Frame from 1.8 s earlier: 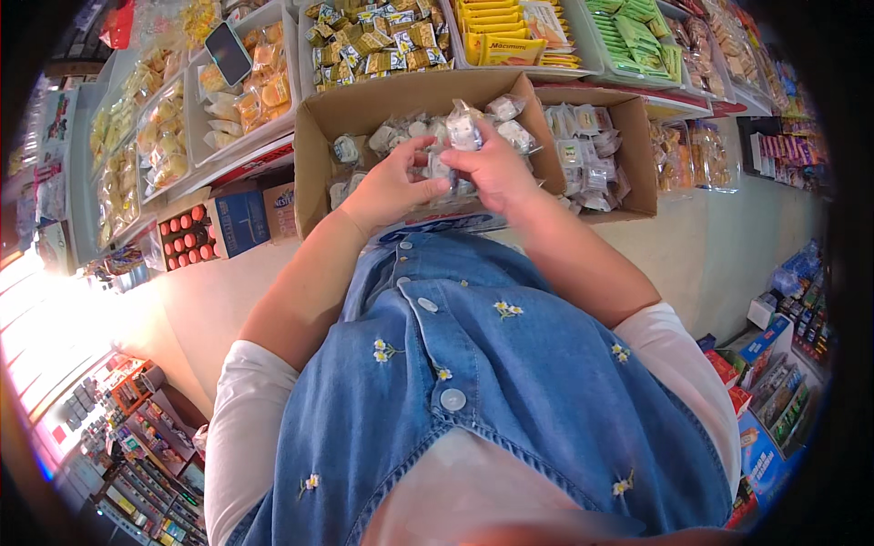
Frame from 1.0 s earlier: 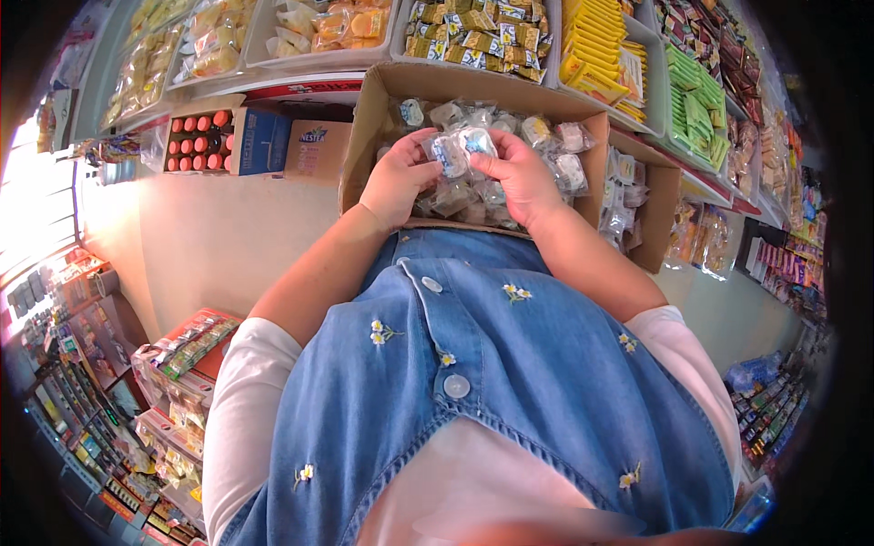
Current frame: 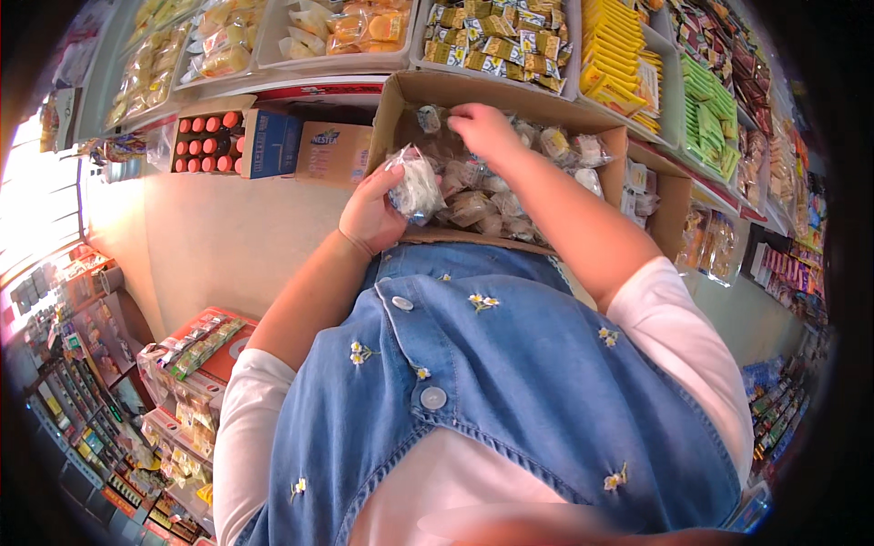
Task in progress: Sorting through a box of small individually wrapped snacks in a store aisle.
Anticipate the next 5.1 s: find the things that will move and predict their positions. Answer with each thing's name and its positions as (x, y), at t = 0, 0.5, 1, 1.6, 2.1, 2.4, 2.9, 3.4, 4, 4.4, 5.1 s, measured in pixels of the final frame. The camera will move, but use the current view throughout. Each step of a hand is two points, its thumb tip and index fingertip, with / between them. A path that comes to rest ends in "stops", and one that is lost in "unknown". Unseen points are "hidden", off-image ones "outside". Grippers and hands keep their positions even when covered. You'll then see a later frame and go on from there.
bunch of white wrapped snacks: (414, 186) (409, 186) (411, 164) (417, 165) (409, 125) (408, 129) (422, 119) stops
left hand: (398, 167)/(420, 152) (393, 165)/(419, 159) (376, 145)/(423, 148) (405, 162)/(427, 150) (402, 213)/(391, 168) (402, 222)/(392, 173) (403, 220)/(395, 172) (402, 218)/(393, 170) (396, 216)/(390, 168) stops
right hand: (443, 116)/(446, 116) (420, 125)/(434, 112) (406, 191)/(431, 138) (409, 193)/(421, 139) (430, 138)/(413, 95) (429, 135)/(411, 103) (444, 136)/(438, 115) (448, 139)/(451, 134) (415, 205)/(399, 175) (419, 204)/(399, 183) (476, 196)/(462, 178)

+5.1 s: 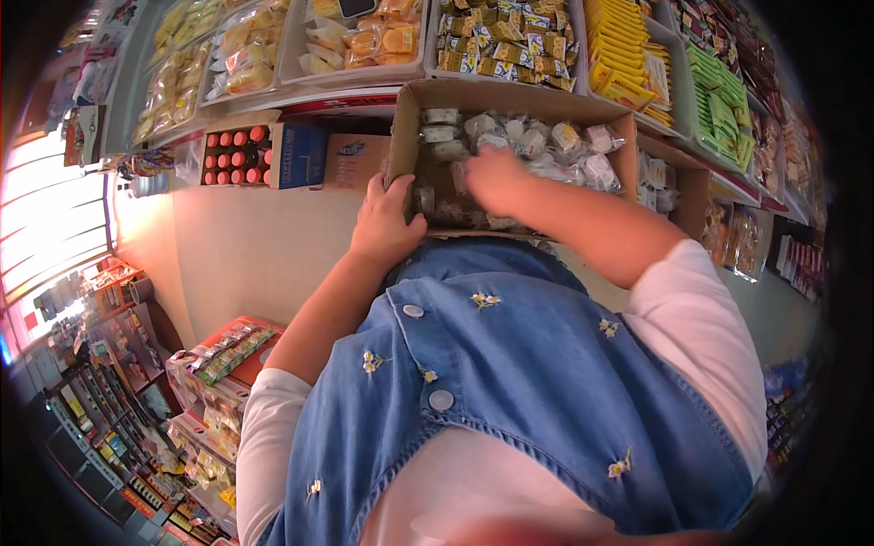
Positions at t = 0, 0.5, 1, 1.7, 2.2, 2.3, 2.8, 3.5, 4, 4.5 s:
stack of white wrapped snacks: hidden (558, 141) (582, 143) (493, 157) (455, 181) (440, 167) (404, 175) (410, 214) stops
left hand: (415, 217)/(406, 177) (429, 201)/(440, 175) (457, 198)/(450, 171) (463, 168)/(462, 124) (454, 174)/(463, 147) (444, 172)/(450, 138) (395, 182)/(401, 133) (380, 203)/(417, 163) (380, 208)/(416, 161) (378, 201)/(417, 162)
right hand: (496, 199)/(482, 183) (550, 155)/(555, 123) (588, 135)/(588, 112) (509, 172)/(501, 140) (476, 175)/(436, 137) (471, 145)/(448, 103) (502, 153)/(499, 141) (433, 188)/(390, 165) (446, 152)/(440, 134) (451, 157)/(443, 141)

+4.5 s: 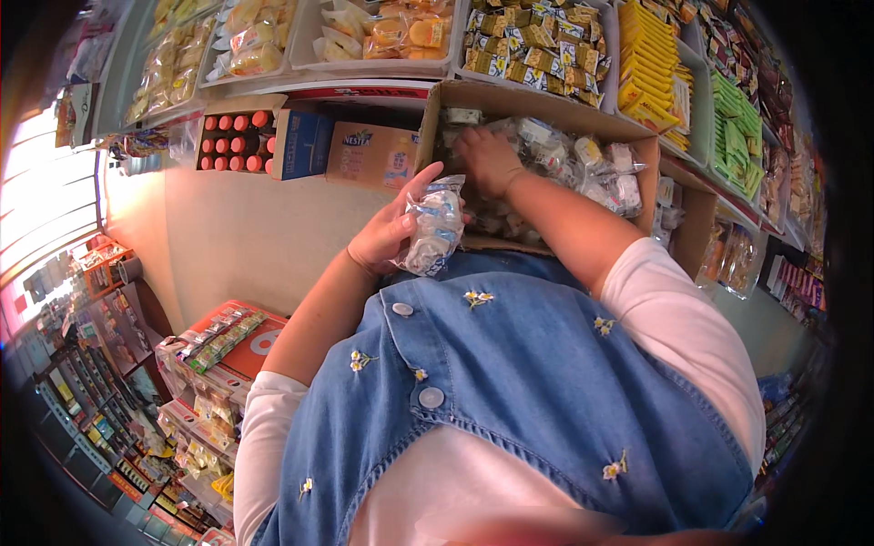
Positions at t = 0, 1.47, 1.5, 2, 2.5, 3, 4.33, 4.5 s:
stack of white wrapped snacks: (433, 227) (453, 252) (453, 251) (447, 251) (414, 212) (452, 180) (497, 197) (537, 172)
small clear-wrapped white snack: hidden hidden hidden hidden (474, 165) (529, 179) hidden hidden
left hand: (410, 218)/(443, 169) (450, 309)/(461, 189) (449, 309)/(462, 191) (444, 302)/(451, 190) (393, 227)/(423, 167) (452, 192)/(439, 141) (462, 150)/(468, 122) (456, 106)/(491, 108)
right hand: (470, 161)/(463, 142) (449, 191)/(451, 185) (448, 191)/(450, 186) (451, 199)/(454, 194) (488, 164)/(477, 160) (554, 178)/(515, 148) (485, 225)/(480, 142) (554, 191)/(522, 132)

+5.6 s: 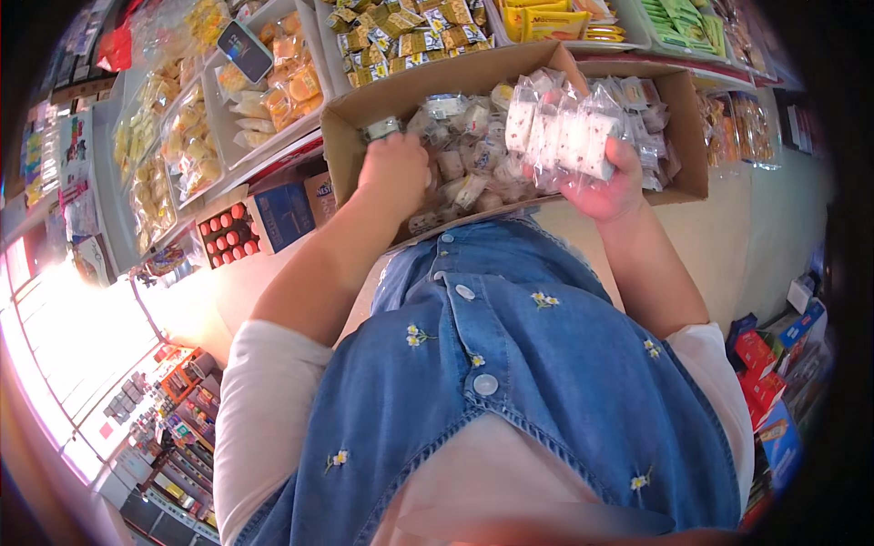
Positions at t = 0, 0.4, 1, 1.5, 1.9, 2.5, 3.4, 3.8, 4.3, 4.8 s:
stack of white wrapped snacks: (563, 135) (422, 177) (400, 181) (399, 187) (399, 203) (399, 191) stops
white wrapped snack with red marks: hidden (298, 232) (311, 308) (313, 294) (325, 297) (342, 292) (345, 294) (344, 294) (342, 295) (344, 304)
left hand: (411, 176)/(407, 163) (308, 253)/(292, 240) (324, 319)/(309, 308) (325, 309)/(310, 296) (338, 315)/(321, 300) (350, 310)/(332, 291) (356, 310)/(339, 293) unknown
right hand: (616, 142)/(554, 89) (426, 178)/(396, 169) (406, 201)/(395, 174) (419, 202)/(387, 160) (416, 209)/(387, 174) (395, 172)/(393, 148) (409, 145)/(418, 149) (422, 158)/(429, 157) (419, 154)/(426, 148) (446, 198)/(445, 185)

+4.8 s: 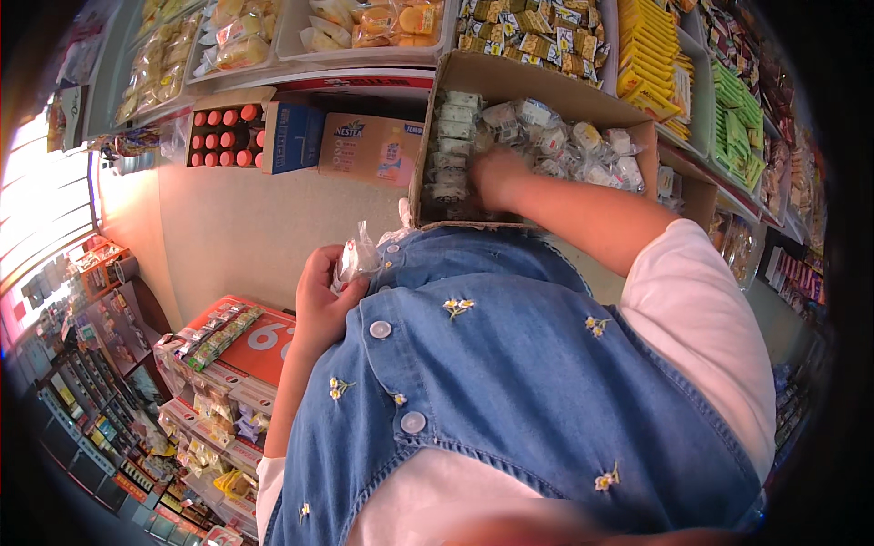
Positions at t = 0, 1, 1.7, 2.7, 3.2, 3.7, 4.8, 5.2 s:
white wrapped snack with red marks: (355, 259) (367, 248) (361, 260) (369, 265) (371, 267) (363, 273) (368, 257) (368, 257)
left hand: (363, 279)/(350, 254) (370, 269)/(355, 243) (367, 282)/(350, 259) (373, 287)/(356, 261) (376, 289)/(358, 263) (370, 294)/(351, 271) (371, 279)/(353, 255) (371, 279)/(353, 256)
right hand: (482, 193)/(484, 181) (469, 198)/(480, 196) (484, 203)/(485, 194) (495, 138)/(493, 140) (460, 192)/(444, 182) (458, 197)/(454, 187) (423, 220)/(436, 222) (413, 217)/(417, 227)

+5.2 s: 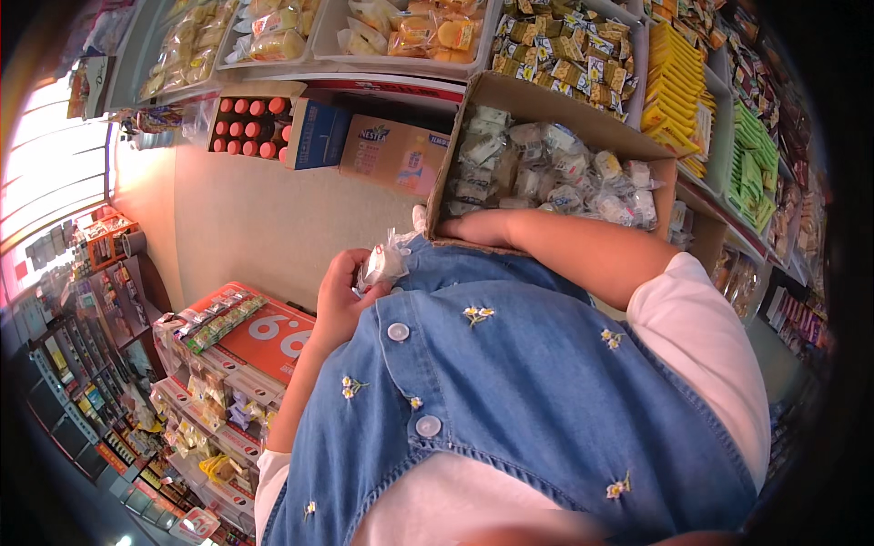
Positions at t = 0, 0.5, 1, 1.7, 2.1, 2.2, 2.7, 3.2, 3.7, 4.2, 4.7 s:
white wrapped snack with red marks: (385, 263) (389, 264) (388, 264) (385, 259) (387, 257) (388, 254) (382, 267) (369, 267) (420, 245) (532, 189) (532, 273)
wrapped snack with blue label: hidden hidden hidden (496, 168) (480, 217) hidden hidden hidden hidden hidden hidden
wrapped snack with blue label: hidden hidden (561, 139) (561, 139) (561, 139) (561, 139) (561, 139) (560, 137) (560, 135) (654, 230) (550, 306)
left hand: (386, 286)/(371, 261) (388, 288)/(374, 262) (389, 287)/(374, 261) (387, 280)/(373, 256) (390, 276)/(377, 254) (389, 276)/(377, 252) (385, 287)/(371, 266) (377, 286)/(365, 265) (426, 267)/(419, 240) (514, 193)/(541, 190) (562, 265)/(573, 256)
right hand: (433, 229)/(434, 238) (431, 222)/(436, 210) (469, 203)/(469, 193) (498, 172)/(493, 171) (486, 225)/(482, 205) (474, 227)/(474, 207) (485, 222)/(478, 219) (519, 168)/(517, 157) (574, 154)/(581, 145) (639, 246)/(658, 223) (560, 308)/(575, 296)

